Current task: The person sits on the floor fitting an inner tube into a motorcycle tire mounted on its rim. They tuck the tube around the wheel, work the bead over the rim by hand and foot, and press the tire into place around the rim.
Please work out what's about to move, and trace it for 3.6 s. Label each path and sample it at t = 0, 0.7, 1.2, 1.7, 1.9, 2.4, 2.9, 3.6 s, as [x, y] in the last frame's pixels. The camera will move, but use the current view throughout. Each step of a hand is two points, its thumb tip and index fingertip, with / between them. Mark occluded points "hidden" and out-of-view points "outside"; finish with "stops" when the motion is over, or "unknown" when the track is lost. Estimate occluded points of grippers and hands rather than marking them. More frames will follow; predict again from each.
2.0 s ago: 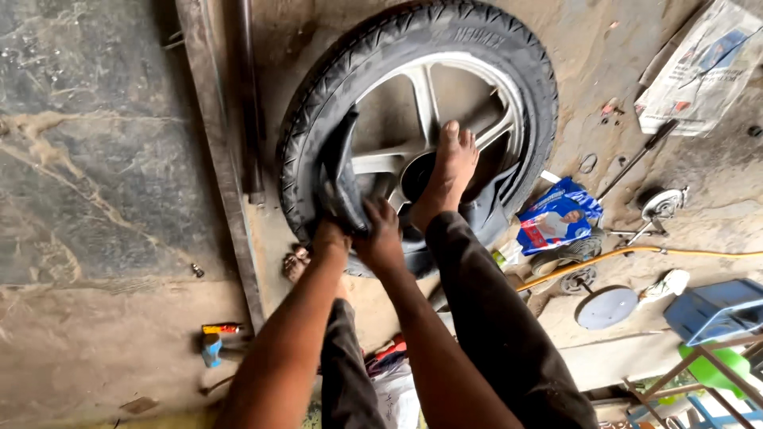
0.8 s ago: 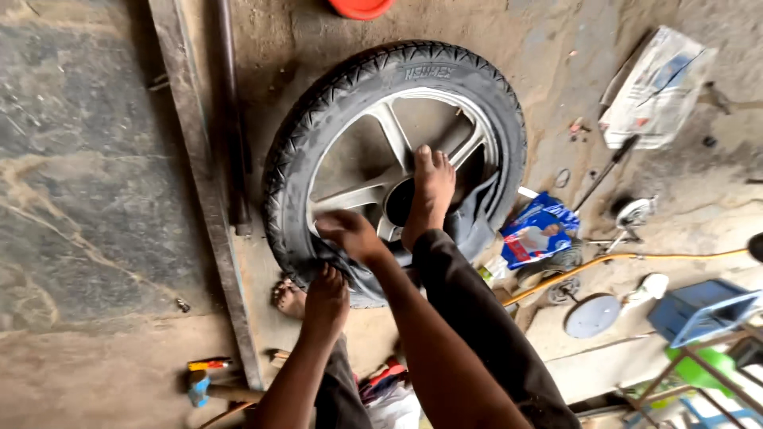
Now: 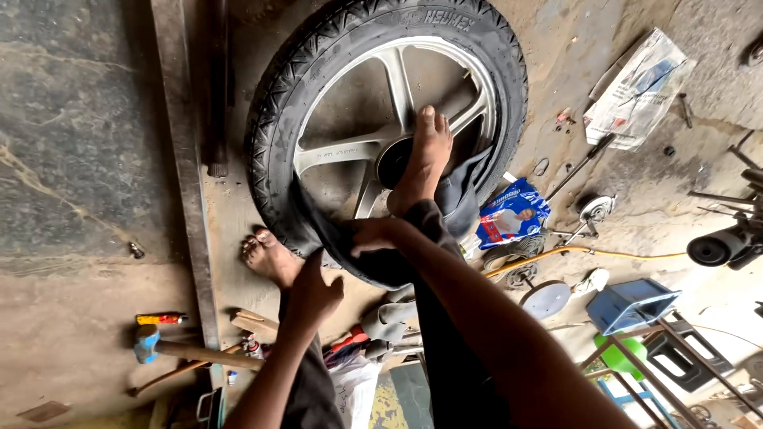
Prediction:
motorcycle wheel with black tire: [389, 135] [389, 135] [389, 135] [389, 135] [389, 135] [411, 156] [399, 150] [401, 157]
black rubber inner tube: [358, 259] [357, 268] [338, 267] [335, 264] [327, 240] [344, 256] [325, 245] [376, 248]
left hand: [337, 282]/[326, 255] [357, 301]/[355, 283] [332, 263]/[327, 264] [327, 264]/[326, 239] [324, 254]/[324, 232] [326, 254]/[342, 241] [336, 260]/[336, 244] [349, 289]/[349, 280]
right hand: [354, 263]/[336, 229] [346, 261]/[333, 256] [354, 293]/[347, 273] [510, 221]/[462, 190] [337, 245]/[344, 226] [326, 251]/[338, 216] [335, 269]/[342, 231] [322, 263]/[309, 252]

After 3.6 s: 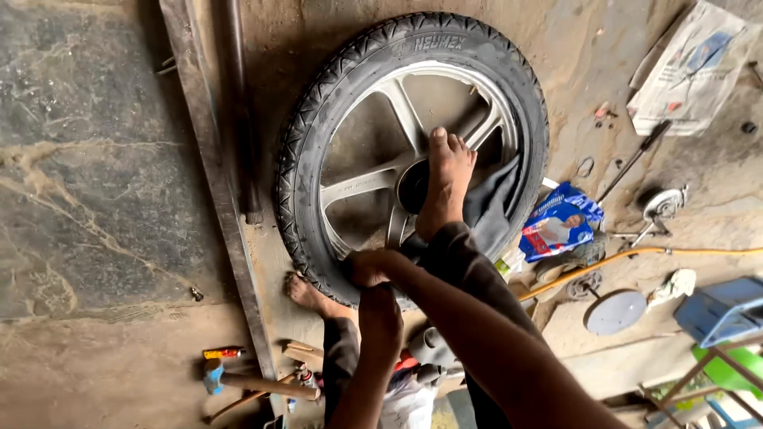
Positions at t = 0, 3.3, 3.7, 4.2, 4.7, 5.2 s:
motorcycle wheel with black tire: [412, 157] [628, 336] [713, 136] outside [709, 112] [694, 102]
black rubber inner tube: [411, 250] [471, 331] [520, 188] [546, 210] [534, 200] [509, 199]
left hand: [388, 291]/[388, 282] [465, 321]/[444, 300] [514, 209]/[475, 184] [552, 243]/[537, 216] [486, 185]/[484, 176] [478, 184]/[486, 182]
right hand: [363, 269]/[350, 259] outside [553, 195]/[555, 170] [576, 211]/[534, 210] [587, 206]/[564, 202] [537, 186]/[516, 183]

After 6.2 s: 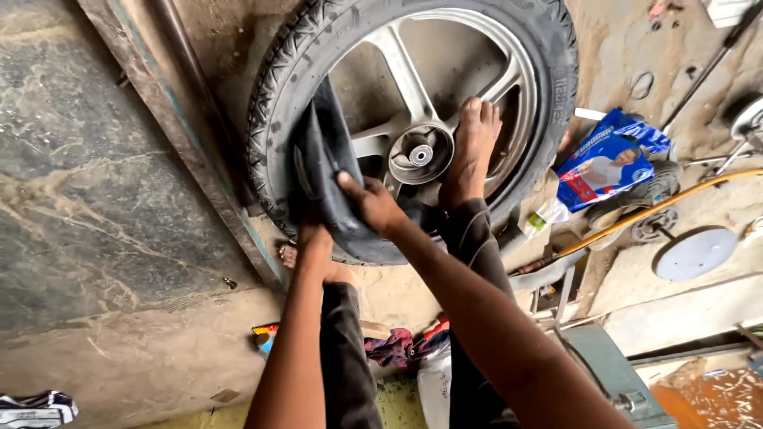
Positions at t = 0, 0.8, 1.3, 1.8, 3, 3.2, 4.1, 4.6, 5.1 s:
motorcycle wheel with black tire: [414, 113] [422, 110] [410, 114] [416, 107] [424, 107] [426, 104] [429, 112] [412, 104] [417, 109]
black rubber inner tube: [339, 205] [351, 166] [346, 168] [347, 202] [347, 201] [355, 210] [407, 203] [354, 205] [354, 205]
left hand: [322, 192]/[328, 184] [368, 239]/[366, 203] [333, 230]/[326, 214] [340, 248]/[330, 225] [339, 240]/[332, 219] [337, 241]/[333, 218] [345, 234]/[338, 218] [312, 156]/[239, 135] [311, 159]/[247, 130]
right hand: [342, 173]/[334, 195] [338, 190]/[364, 138] [338, 181]/[363, 141] [307, 154]/[327, 137] [311, 178]/[307, 162] [324, 187]/[326, 167] [306, 174]/[298, 154] [337, 83]/[346, 53] [339, 46]/[318, 36]

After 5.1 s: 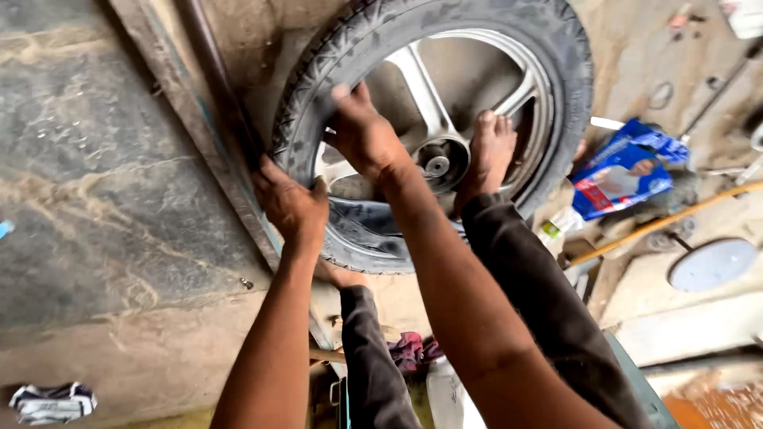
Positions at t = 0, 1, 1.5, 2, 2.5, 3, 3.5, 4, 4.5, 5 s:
motorcycle wheel with black tire: [432, 126] [416, 121] [416, 132] [409, 134] [423, 131] [411, 130] [415, 124] [411, 131] [415, 130] [418, 132]
black rubber inner tube: [361, 219] [360, 230] [345, 232] [343, 230] [351, 230] [346, 232] [354, 231] [354, 235] [355, 226] [357, 228]
left hand: [319, 170]/[254, 142] [379, 271]/[377, 271] [380, 266]/[384, 245] [380, 266]/[378, 271] [390, 263]/[388, 268] [394, 261]/[388, 270] [387, 272]/[388, 262] [392, 274]/[392, 269] [395, 246]/[395, 250] [397, 253]/[396, 257]
right hand: [357, 64]/[333, 49] [396, 250]/[392, 231] [403, 267]/[404, 247] [420, 277]/[424, 265] [424, 289]/[429, 271] [439, 267]/[456, 238] [457, 263]/[458, 241] [455, 255]/[455, 245] [454, 269]/[458, 261] [431, 280]/[429, 270]

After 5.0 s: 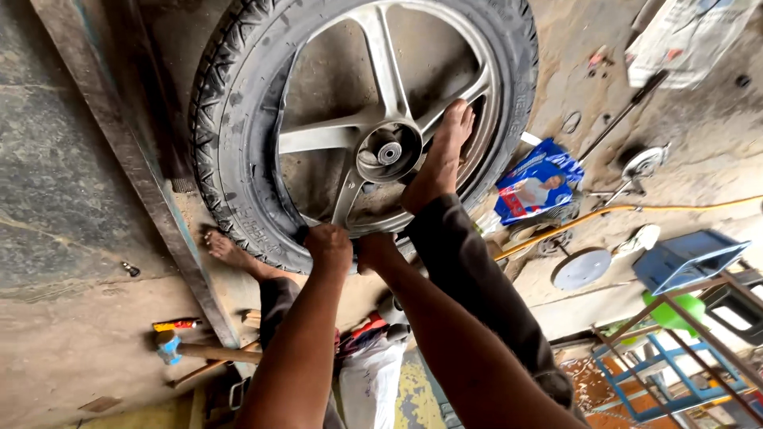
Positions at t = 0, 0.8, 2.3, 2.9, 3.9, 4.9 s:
motorcycle wheel with black tire: [366, 113] [366, 110] [395, 115] [388, 110] [392, 102] [377, 113]
black rubber inner tube: [293, 211] [283, 202] [287, 211] [276, 214] [296, 213] [268, 216]
left hand: [336, 240]/[333, 245] [336, 230]/[333, 229] [265, 197]/[294, 184] [262, 201]/[266, 191] [271, 176]/[187, 126] [255, 172]/[177, 145]
right hand: [371, 269]/[369, 259] [344, 274]/[337, 251] [285, 237]/[303, 194] [276, 237]/[266, 204] [299, 81]/[257, 62] [266, 234]/[263, 196]

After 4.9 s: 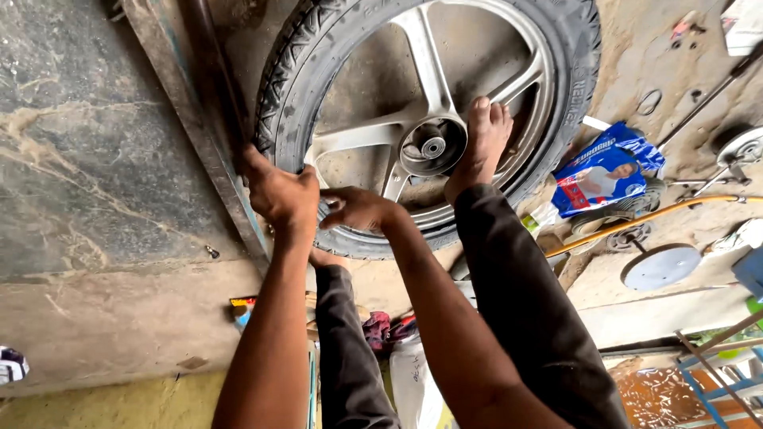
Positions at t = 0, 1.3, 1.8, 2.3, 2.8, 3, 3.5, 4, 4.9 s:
black rubber inner tube: [324, 211] hidden [337, 194] [337, 199] [336, 203] [333, 204] hidden hidden hidden
left hand: [311, 172]/[246, 150] [316, 165]/[243, 131] [318, 168]/[251, 133] [319, 170]/[258, 130] [318, 167]/[254, 123] [316, 165]/[248, 124] [321, 151]/[240, 111] [306, 155]/[249, 120] [309, 159]/[252, 123]
right hand: [322, 228]/[320, 191] [353, 98]/[353, 47] [364, 83]/[323, 45] [327, 148]/[347, 94] [293, 149]/[288, 115] [280, 158]/[296, 139] [318, 232]/[340, 184] [322, 221]/[331, 193] [351, 118]/[356, 64]

